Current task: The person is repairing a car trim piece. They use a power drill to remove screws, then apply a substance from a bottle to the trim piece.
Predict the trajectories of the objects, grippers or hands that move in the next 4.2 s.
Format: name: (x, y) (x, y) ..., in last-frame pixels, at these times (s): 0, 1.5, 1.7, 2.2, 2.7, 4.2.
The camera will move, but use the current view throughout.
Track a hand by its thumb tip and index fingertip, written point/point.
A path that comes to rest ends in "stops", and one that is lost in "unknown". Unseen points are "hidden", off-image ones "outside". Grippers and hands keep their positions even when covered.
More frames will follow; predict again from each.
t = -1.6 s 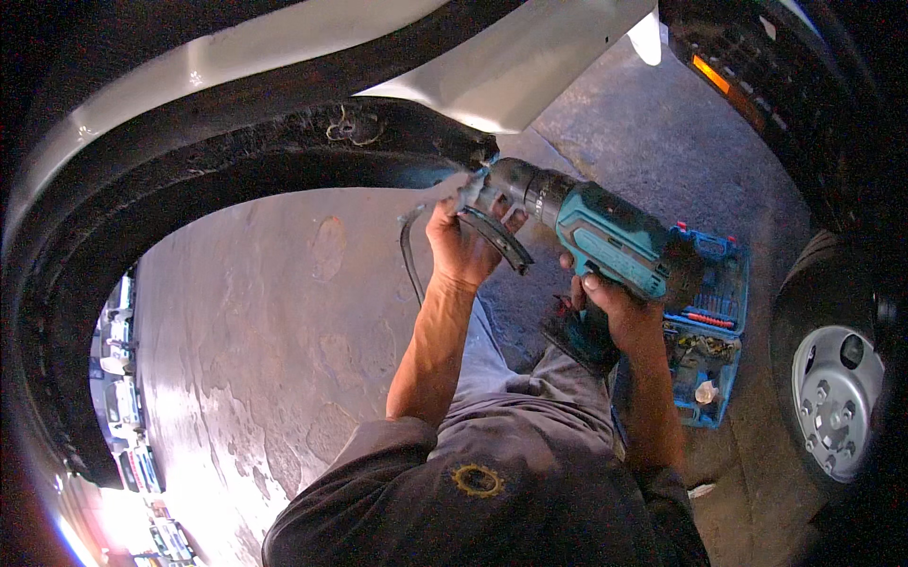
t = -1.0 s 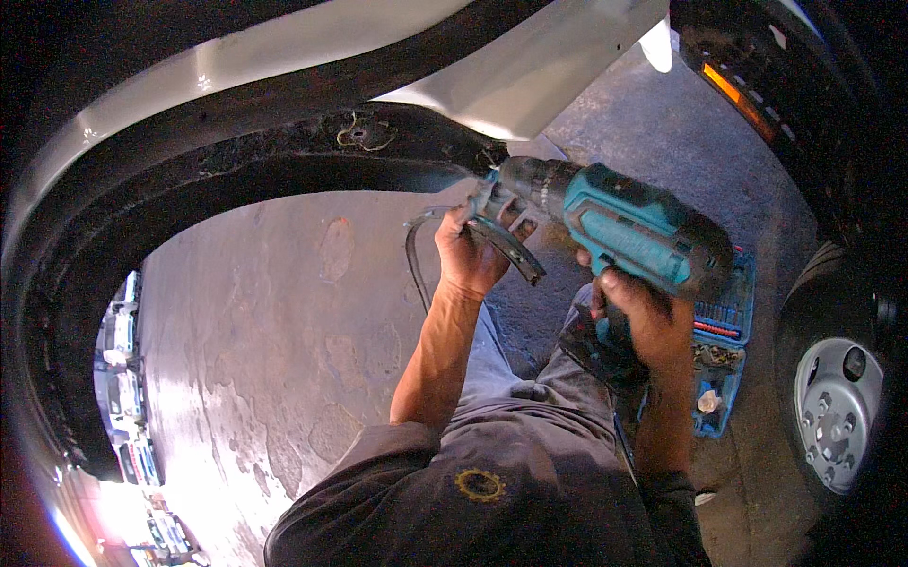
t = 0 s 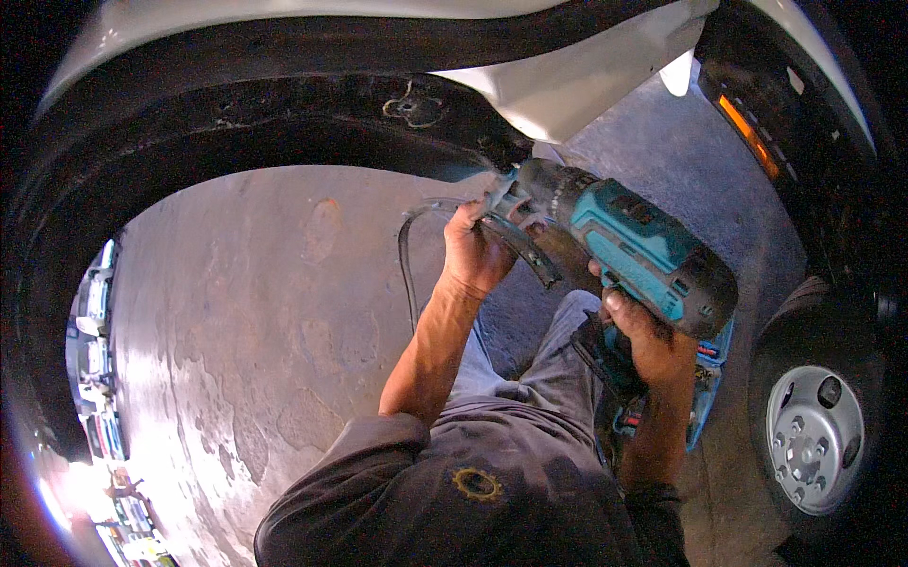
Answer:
teal cordless power drill: (634, 252) (667, 406) (612, 454) (595, 462) hidden hidden
curved black trim strip with screws: (417, 210) (414, 255) (390, 241) (369, 262) (382, 249) (436, 341)
left hand: (477, 199)/(507, 179) (415, 248)/(461, 251) (428, 230)/(462, 226) (445, 224)/(445, 208) (460, 206)/(454, 199) (496, 267)/(502, 271)
right hand: (609, 293)/(617, 249) (656, 418)/(672, 403) (596, 461)/(622, 442) (554, 493)/(578, 482) (560, 267)/(578, 245) (547, 281)/(544, 254)

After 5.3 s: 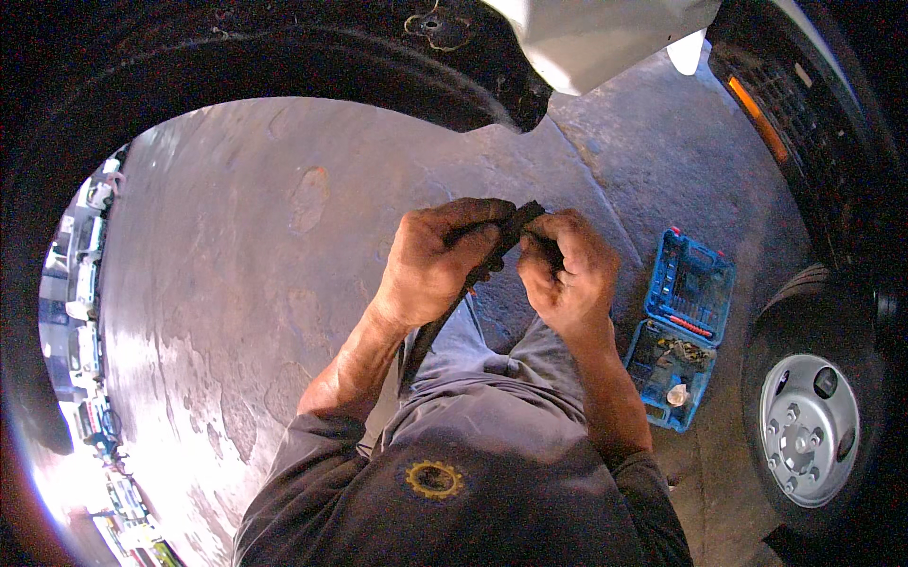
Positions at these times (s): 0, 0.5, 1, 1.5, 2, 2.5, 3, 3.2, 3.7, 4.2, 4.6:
curved black trim strip with screws: (430, 333) (455, 325) (474, 330) (473, 323) (472, 312) (468, 307) (490, 315) (492, 324) (474, 312) (453, 349) (474, 374)
left hand: (498, 235)/(508, 223) (508, 202)/(527, 224) (541, 199)/(551, 213) (556, 212)/(558, 232) (562, 209)/(561, 225) (551, 188)/(560, 205) (584, 181)/(584, 180) (587, 175)/(590, 178) (577, 221)/(587, 204) (563, 291)/(592, 254) (546, 274)/(578, 244)
right hand: (525, 249)/(534, 233) (539, 233)/(542, 222) (554, 246)/(561, 235) (575, 229)/(588, 209) (573, 225)/(580, 207) (551, 230)/(564, 219) (568, 222)/(579, 204) (570, 220)/(582, 201) (587, 215)/(600, 180) (591, 284)/(609, 241) (577, 307)/(600, 288)

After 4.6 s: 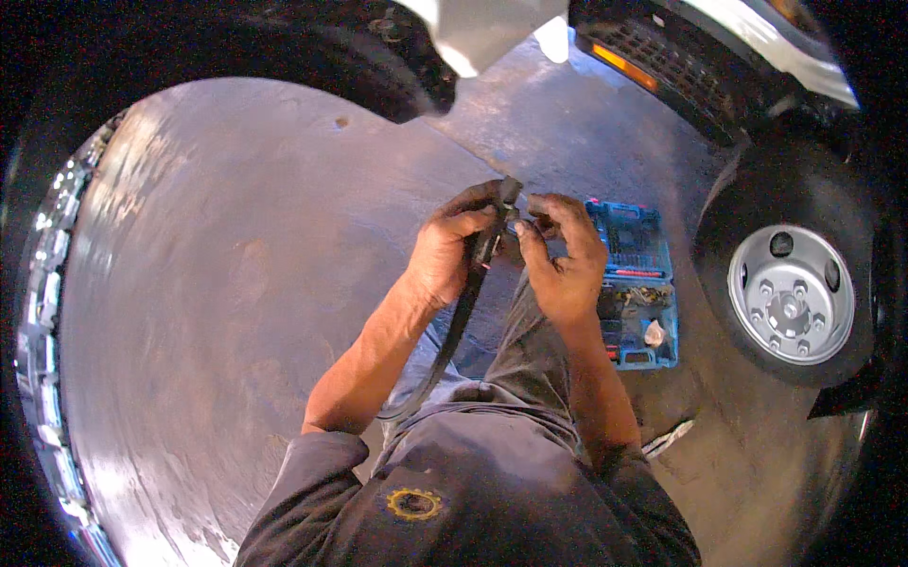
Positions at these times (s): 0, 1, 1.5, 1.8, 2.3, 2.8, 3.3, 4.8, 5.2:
curved black trim strip with screws: (457, 326) (437, 352) (392, 332) (398, 306) (319, 230) (374, 260) (369, 277) (392, 274) (391, 275)
left hand: (489, 214)/(507, 189) (467, 200)/(481, 211) (467, 198)/(486, 217) (482, 320)/(494, 320) (431, 268)/(453, 270) (429, 324)/(445, 336) (422, 379)/(430, 390) (414, 392)/(417, 394) (416, 390)/(420, 391)
right hand: (523, 226)/(535, 201) (487, 224)/(492, 202) (488, 223)/(485, 196) (505, 219)/(510, 208) (469, 315)/(461, 294) (444, 351)/(439, 340) (429, 377)/(431, 371) (426, 398)/(434, 393) (433, 379)/(432, 371)

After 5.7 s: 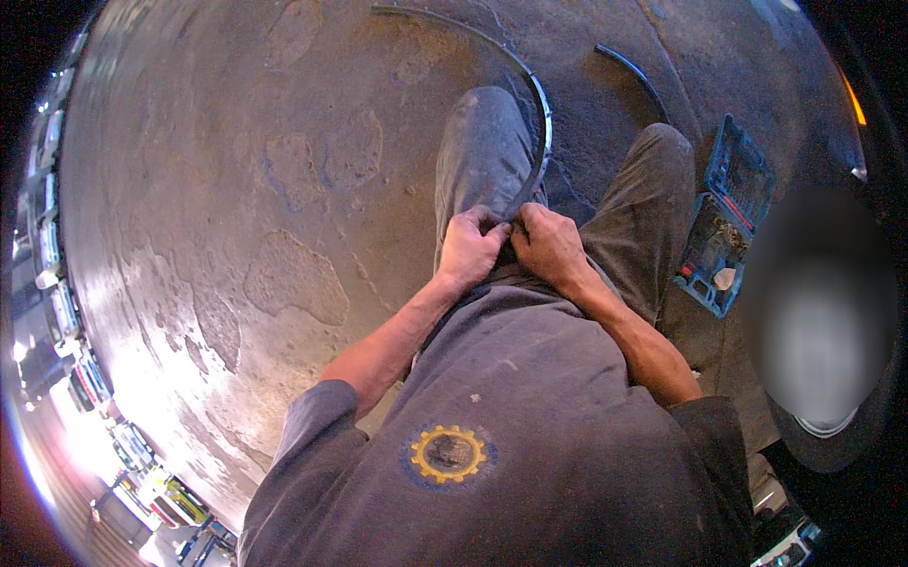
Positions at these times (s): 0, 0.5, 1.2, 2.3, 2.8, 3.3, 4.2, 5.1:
curved black trim strip with screws: (525, 68) (522, 63) (557, 89) (529, 79) (531, 69) (518, 33) (520, 52) (520, 52)
bottle with orange label: hidden hidden hidden hidden hidden hidden (690, 253) (510, 162)
left hand: (505, 225)/(504, 222) (499, 211)/(498, 230) (474, 227)/(475, 238) (449, 192)/(439, 200) (497, 169)/(484, 176) (536, 137)/(519, 139) (675, 288)/(691, 216) (519, 221)/(511, 148)
right hand: (517, 224)/(524, 223) (518, 221)/(526, 219) (482, 228)/(489, 224) (625, 216)/(629, 196) unknown

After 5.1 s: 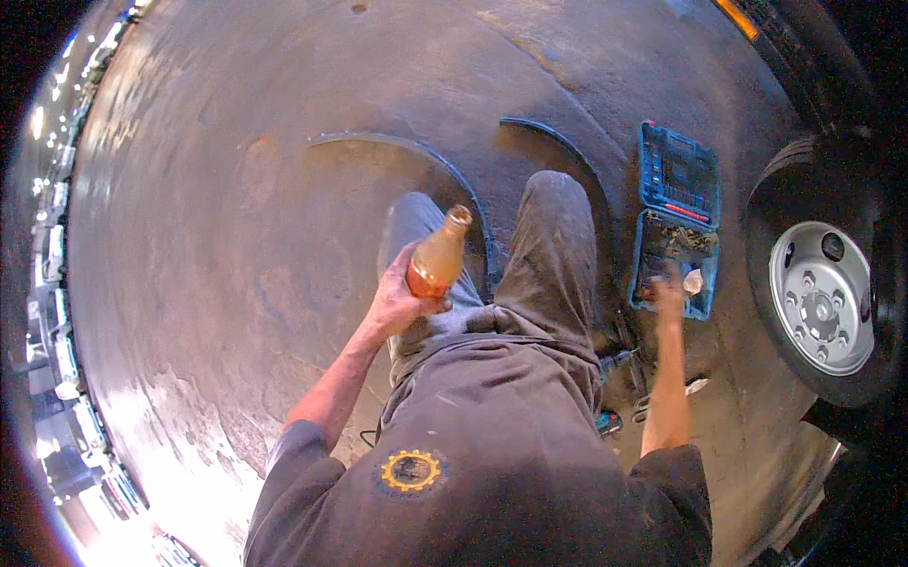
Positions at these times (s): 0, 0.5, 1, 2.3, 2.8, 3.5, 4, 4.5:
curved black trim strip with screws: (433, 156) (433, 156) (433, 156) (433, 156) (433, 156) (442, 160) (431, 135) (400, 122)
bottle with orange label: (438, 258) (455, 260) (455, 179) (586, 257) (601, 205) (596, 94) (559, 84) (514, 129)
left hand: (452, 304)/(436, 247) (474, 303)/(454, 253) (470, 224)/(454, 181) (565, 265)/(568, 210) (489, 253)/(484, 267) (503, 249)/(497, 256) (471, 209)/(475, 221) (410, 188)/(425, 190)
right hand: (658, 280)/(662, 270) (632, 304)/(637, 292) (646, 275)/(656, 259) (606, 245)/(609, 233) (594, 225)/(589, 219) (593, 87)/(577, 78) (550, 80)/(542, 72) (519, 109)/(510, 99)

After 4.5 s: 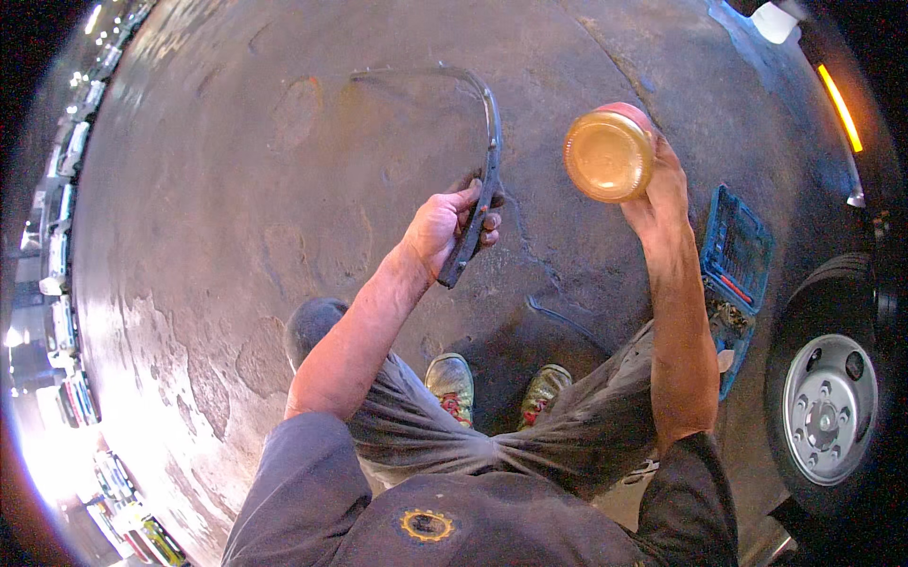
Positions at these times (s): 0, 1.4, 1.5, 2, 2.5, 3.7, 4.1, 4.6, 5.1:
curved black trim strip with screws: (488, 96) (474, 66) (473, 65) (476, 68) (483, 67) (485, 63) (477, 51) (468, 23) (472, 20)
bottle with orange label: (611, 152) (548, 134) (548, 135) (545, 140) (547, 137) (552, 132) (537, 137) (522, 90) (527, 87)
left hand: (472, 181)/(489, 188) (478, 126)/(498, 130) (479, 127)/(499, 132) (481, 130)/(498, 140) (486, 125)/(504, 134) (491, 118)/(509, 123) (471, 112)/(488, 111) (463, 62)/(487, 64) (468, 60)/(494, 50)
right hand: (633, 132)/(622, 116) (565, 145)/(555, 145) (566, 144)/(555, 145) (565, 149)/(556, 150) (564, 147)/(554, 149) (572, 137)/(556, 147) (588, 130)/(572, 134) (553, 115)/(525, 123) (559, 116)/(526, 126)

